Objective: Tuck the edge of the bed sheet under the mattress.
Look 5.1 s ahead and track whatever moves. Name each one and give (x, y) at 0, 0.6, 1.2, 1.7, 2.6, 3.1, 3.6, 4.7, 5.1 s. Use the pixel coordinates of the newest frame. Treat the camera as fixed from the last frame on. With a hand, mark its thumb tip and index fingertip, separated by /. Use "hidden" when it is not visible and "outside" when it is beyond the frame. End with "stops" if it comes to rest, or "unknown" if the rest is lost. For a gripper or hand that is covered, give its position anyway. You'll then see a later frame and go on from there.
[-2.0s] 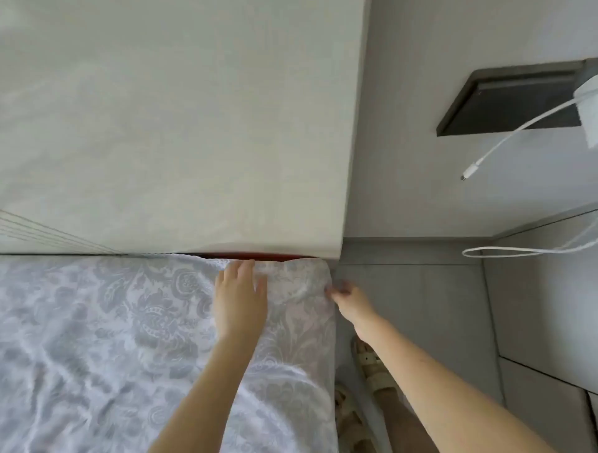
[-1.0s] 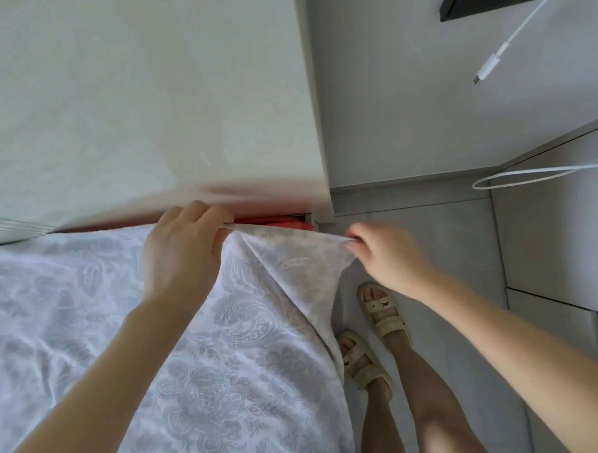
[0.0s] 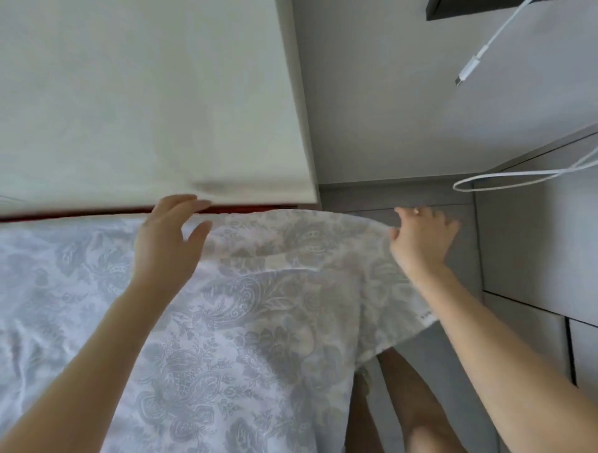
grey floral bed sheet: (215, 327) (180, 324) (218, 340) (249, 349) outside outside outside stops
left hand: (205, 218)/(206, 198) (159, 227)/(165, 244) (271, 244)/(269, 221) (283, 222)/(269, 212) outside outside outside outside outside
right hand: (399, 227)/(400, 214) (311, 201)/(319, 217) (336, 301)/(340, 303) (350, 358)/(361, 379) outside outside outside outside outside

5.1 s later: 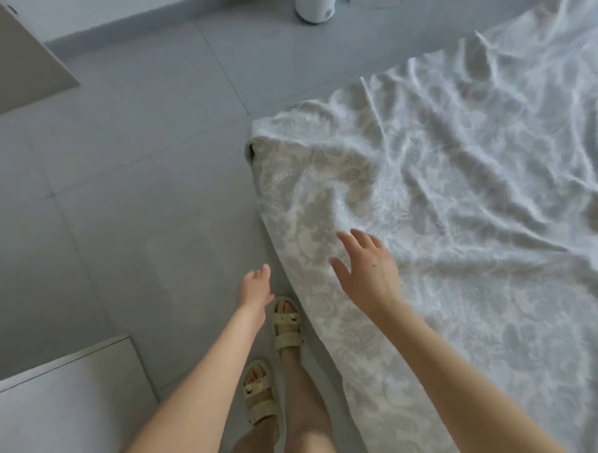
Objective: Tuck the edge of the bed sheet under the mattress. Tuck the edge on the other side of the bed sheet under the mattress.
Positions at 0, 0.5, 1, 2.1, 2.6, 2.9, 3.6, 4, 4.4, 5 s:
grey floral bed sheet: (458, 234) (350, 131) (299, 126) (245, 97) (306, 132) (290, 99) (294, 156) (318, 181) (294, 243) (424, 289)
left hand: (265, 265)/(270, 272) (255, 175)/(260, 184) (245, 149)/(235, 166) (161, 51)/(149, 48) (247, 151)/(253, 158) (222, 135)/(226, 139) (243, 250)/(239, 252) (284, 263)/(289, 265) (199, 314)/(202, 318) (308, 339)/(307, 336)
right hand: (332, 254)/(339, 228) (244, 138)/(249, 124) (292, 88)/(298, 96) (250, 76)/(257, 61) (294, 110)/(305, 109) (294, 31)/(310, 39) (247, 131)/(252, 127) (265, 209)/(265, 200) (269, 215)/(267, 205) (368, 394)/(368, 345)

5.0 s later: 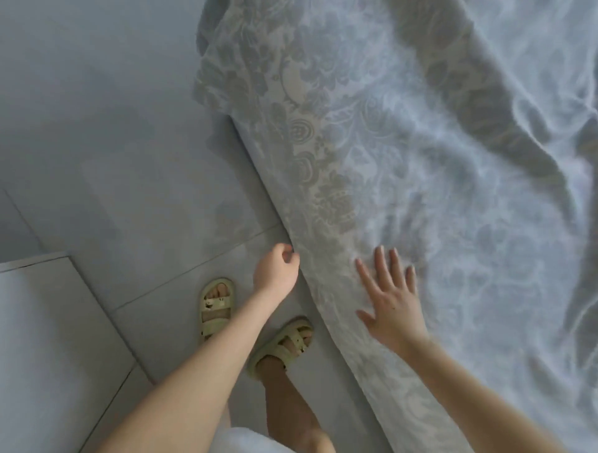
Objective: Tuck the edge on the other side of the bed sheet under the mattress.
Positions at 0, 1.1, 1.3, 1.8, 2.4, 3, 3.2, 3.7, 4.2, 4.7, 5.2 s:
grey floral bed sheet: (439, 196) (492, 306) (492, 306) (492, 306) outside outside outside outside outside outside outside
left hand: (293, 251)/(290, 249) outside outside outside outside outside outside outside outside outside outside
right hand: (355, 306)/(359, 259) outside outside outside outside outside outside outside outside outside outside

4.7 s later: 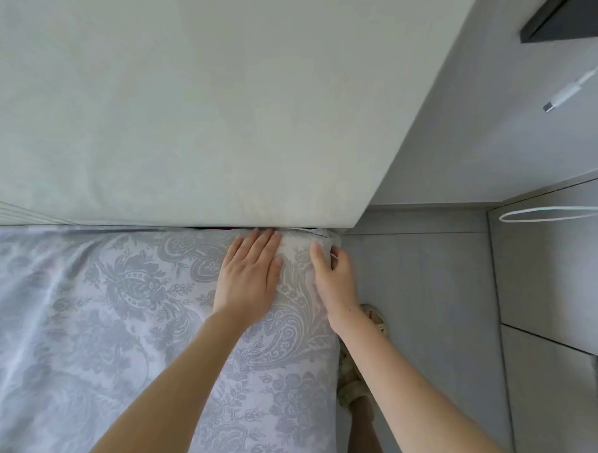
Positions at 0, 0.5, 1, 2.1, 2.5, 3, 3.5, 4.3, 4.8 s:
grey floral bed sheet: (159, 332) (159, 332) (128, 399) (108, 423) (113, 434) outside outside (157, 426) (96, 364)
thin red mattress: (184, 227) (213, 230) (125, 234) (120, 238) (124, 239) (79, 238) (112, 240) (128, 238) hidden
left hand: (278, 254)/(275, 238) (272, 250)/(268, 233) (241, 197)/(246, 244) (244, 241)/(264, 234) (241, 250)/(255, 254) (200, 244)/(208, 250) (279, 269)/(282, 277) (296, 239)/(298, 263) (325, 233)/(329, 228)
right hand: (310, 243)/(325, 243) (287, 255)/(294, 242) (247, 302)/(276, 239) (271, 236)/(266, 225) (230, 332)/(250, 272) (232, 334)/(250, 270) (268, 318)/(269, 275) (341, 259)/(313, 276) (296, 294)/(298, 262)

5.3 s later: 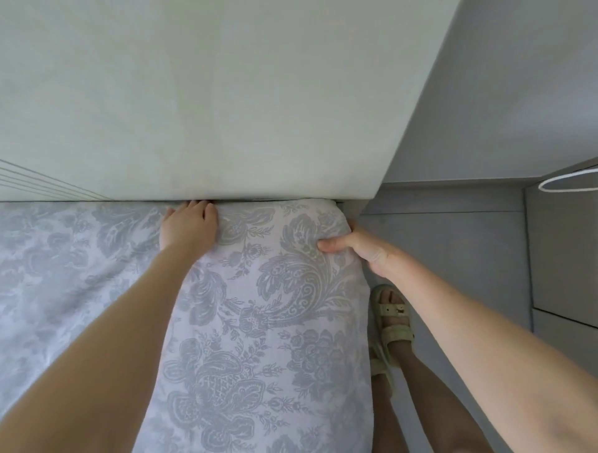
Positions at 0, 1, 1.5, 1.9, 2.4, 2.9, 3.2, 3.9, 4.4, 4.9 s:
grey floral bed sheet: (206, 327) (265, 348) (268, 345) (264, 363) (225, 352) (280, 442) (275, 418) (269, 422) (279, 440) outside
left hand: (206, 206)/(208, 215) (362, 244)/(343, 230) (366, 243)/(343, 234) (388, 246)/(362, 237) (351, 346)/(338, 342) (365, 334)/(345, 320) (396, 337)/(361, 318) (382, 360)/(338, 341) (381, 352)/(348, 328) (401, 413)/(359, 383)
right hand: (313, 254)/(313, 230) (372, 295)/(353, 283) (371, 284)/(328, 304) (387, 303)/(341, 315) (377, 382)/(354, 378) (371, 375)/(342, 361) (373, 353)/(324, 369) (356, 403)/(355, 386) (367, 378)/(314, 403) (367, 410)/(321, 429)

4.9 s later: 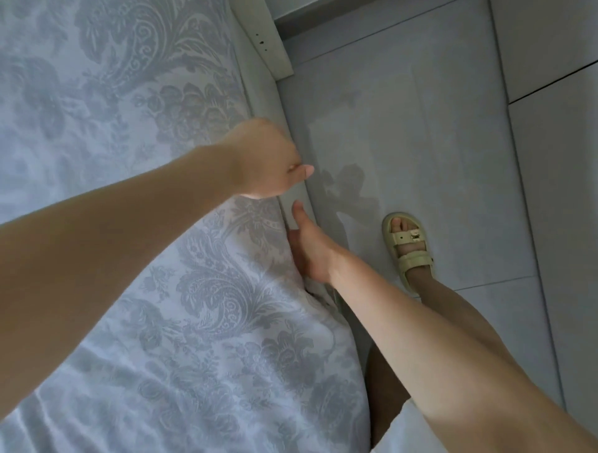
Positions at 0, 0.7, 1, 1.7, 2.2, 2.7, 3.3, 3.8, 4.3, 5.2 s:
grey floral bed sheet: (187, 280) (188, 331) (191, 320) (202, 316) (199, 346) (221, 329) (228, 433) (247, 447) outside outside
left hand: (314, 164)/(278, 171) (317, 237)/(277, 235) (325, 227)/(281, 231) (318, 222)/(279, 223) (324, 225)/(288, 222) (342, 323)/(316, 328) (345, 364)/(314, 349) (345, 346)/(314, 335) (365, 414)/(333, 400) (381, 415)/(352, 396)
right hand: (296, 198)/(251, 231) (312, 277)/(273, 286) (356, 278)/(313, 296) (327, 259)/(278, 294) (377, 304)/(339, 314) (359, 365)/(331, 358) (349, 376)/(311, 401) (387, 414)/(360, 412) outside/(355, 452) outside

